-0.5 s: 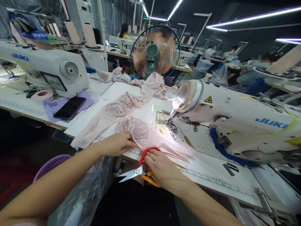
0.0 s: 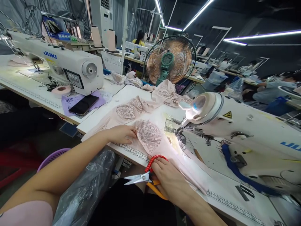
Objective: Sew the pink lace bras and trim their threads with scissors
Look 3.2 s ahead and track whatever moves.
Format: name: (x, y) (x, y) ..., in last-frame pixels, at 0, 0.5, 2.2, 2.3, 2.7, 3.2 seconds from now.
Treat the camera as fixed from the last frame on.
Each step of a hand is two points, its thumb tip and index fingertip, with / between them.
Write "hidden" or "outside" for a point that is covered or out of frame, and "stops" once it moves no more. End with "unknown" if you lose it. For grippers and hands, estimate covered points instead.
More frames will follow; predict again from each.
left hand: (131, 143)/(137, 140) (131, 144)/(137, 139) (134, 145)/(135, 139) (132, 145)/(135, 139) (126, 142)/(133, 140) (126, 142)/(125, 142)

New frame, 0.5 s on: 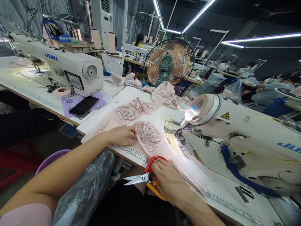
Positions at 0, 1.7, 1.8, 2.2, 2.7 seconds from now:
left hand: (130, 145)/(136, 140) (133, 146)/(135, 140) (131, 146)/(134, 140) (125, 143)/(132, 141) (126, 143)/(125, 143)

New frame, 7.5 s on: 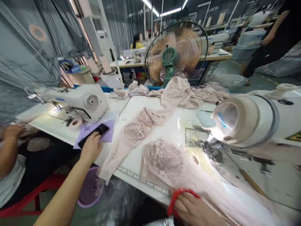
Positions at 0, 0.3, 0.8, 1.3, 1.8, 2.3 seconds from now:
red and orange scissors: (173, 212) (174, 225) (173, 223) (172, 223) (172, 222) (172, 221)
left hand: (100, 141)/(102, 139) (130, 179)/(139, 177) (135, 174)/(145, 174) (134, 174)/(146, 173) (139, 173)/(143, 172) (140, 169)/(141, 164)
right hand: (178, 213)/(171, 212) (185, 219)/(177, 216) (185, 217)/(177, 215) (185, 217)/(177, 216) (181, 217)/(175, 213) (182, 214)/(178, 216)

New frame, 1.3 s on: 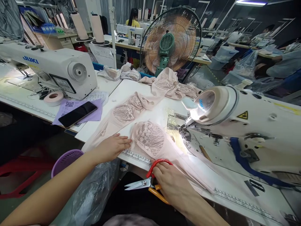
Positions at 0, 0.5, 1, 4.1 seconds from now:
pink lace bra: (127, 110) (127, 110) (127, 110) (139, 157)
left hand: (121, 149)/(132, 149) (126, 148)/(130, 148) (127, 145)/(128, 141) (154, 205)/(153, 213)

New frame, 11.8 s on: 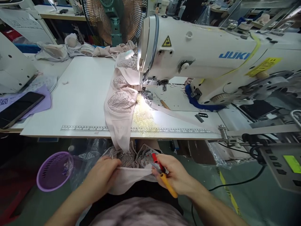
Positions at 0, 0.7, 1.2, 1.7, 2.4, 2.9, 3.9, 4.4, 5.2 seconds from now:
red and orange scissors: (161, 172) (179, 170) (193, 168) (196, 170) (199, 172) (192, 167) (138, 173) (147, 172) (162, 172)
pink lace bra: (133, 166) (134, 167) (135, 166) (137, 165) (145, 162) (145, 164) (134, 162) (128, 167) (132, 175)
left hand: (117, 169)/(121, 171) (119, 170)/(121, 172) (125, 170)/(124, 174) (123, 173)/(126, 177) (128, 174)/(126, 179) unknown

